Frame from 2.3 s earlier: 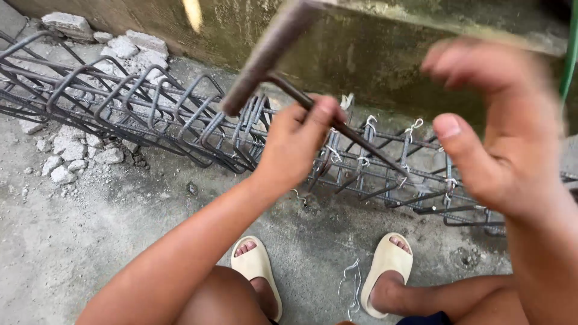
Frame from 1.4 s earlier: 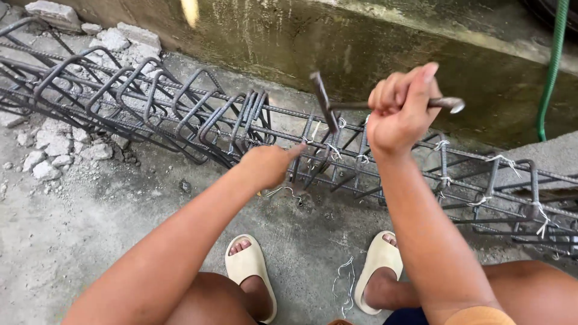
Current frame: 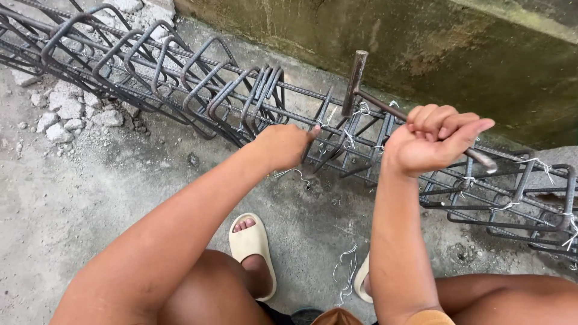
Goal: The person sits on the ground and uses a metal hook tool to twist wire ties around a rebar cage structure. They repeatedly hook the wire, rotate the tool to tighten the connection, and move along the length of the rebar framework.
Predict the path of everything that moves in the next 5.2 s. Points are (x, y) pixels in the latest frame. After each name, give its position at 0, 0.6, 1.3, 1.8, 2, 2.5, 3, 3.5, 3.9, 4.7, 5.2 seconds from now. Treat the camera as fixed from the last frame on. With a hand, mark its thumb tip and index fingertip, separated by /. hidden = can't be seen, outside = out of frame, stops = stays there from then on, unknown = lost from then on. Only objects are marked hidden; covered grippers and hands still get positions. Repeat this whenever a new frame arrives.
T-handled metal hook tool: (411, 122) (387, 119) (405, 131) (404, 132) (384, 127) (440, 129) (470, 235) (372, 159) (352, 137) (461, 144) (469, 149)
left hand: (294, 151)/(314, 133) (296, 147)/(314, 131) (294, 147)/(314, 133) (293, 148)/(315, 131) (295, 146)/(314, 133) (296, 146)/(314, 130) (420, 227)/(395, 212) (392, 164)/(387, 188) (366, 116)/(385, 138) (274, 92)/(275, 90) (285, 79)/(277, 82)
right hand: (478, 132)/(440, 139) (458, 123)/(418, 131) (462, 139)/(427, 144) (459, 145)/(422, 147) (444, 135)/(410, 140) (518, 131)/(472, 137) (493, 172)/(508, 218) (458, 207)/(485, 144) (384, 211)/(378, 190) (486, 226)/(488, 213) (497, 222)/(499, 206)

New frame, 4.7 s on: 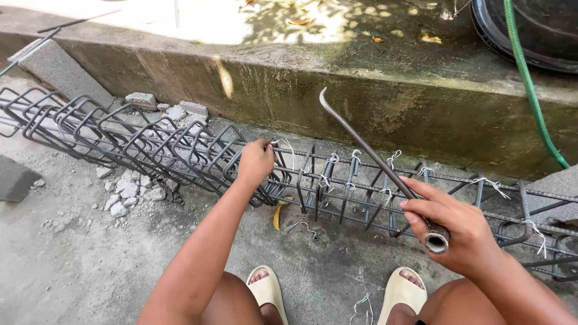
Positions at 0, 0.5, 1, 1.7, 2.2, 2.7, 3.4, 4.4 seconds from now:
T-handled metal hook tool: (377, 161) (403, 169) (390, 181) (354, 186) (356, 186) (359, 186) (348, 180) (358, 165)
thin silver tie wire: (288, 148) hidden hidden hidden hidden hidden (305, 174) (301, 177)
left hand: (269, 148)/(271, 147) (284, 141)/(279, 144) (296, 157)/(293, 153) (295, 152)/(291, 158) (301, 149)/(300, 153) (296, 151)/(294, 154) (311, 171)/(303, 161) (302, 171)/(298, 159)
right hand: (412, 218)/(406, 207) (436, 222)/(434, 209) (425, 228)/(417, 212) (396, 222)/(379, 202) (397, 212)/(378, 203) (395, 212)/(380, 201) (376, 197)/(373, 193) (387, 182)/(382, 178)

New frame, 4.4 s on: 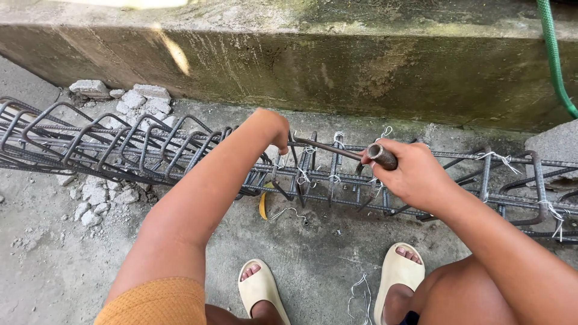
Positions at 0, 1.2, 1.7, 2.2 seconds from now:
T-handled metal hook tool: (336, 151) (371, 163) (378, 169) (360, 162)
thin silver tie wire: (283, 159) (275, 149) stops
left hand: (281, 154)/(277, 139) (257, 143)/(256, 139) (272, 132)/(252, 143) (259, 123)/(266, 140)
right hand: (373, 168)/(366, 164) (419, 195)/(401, 185) (417, 202)/(405, 186) (404, 188)/(399, 177)

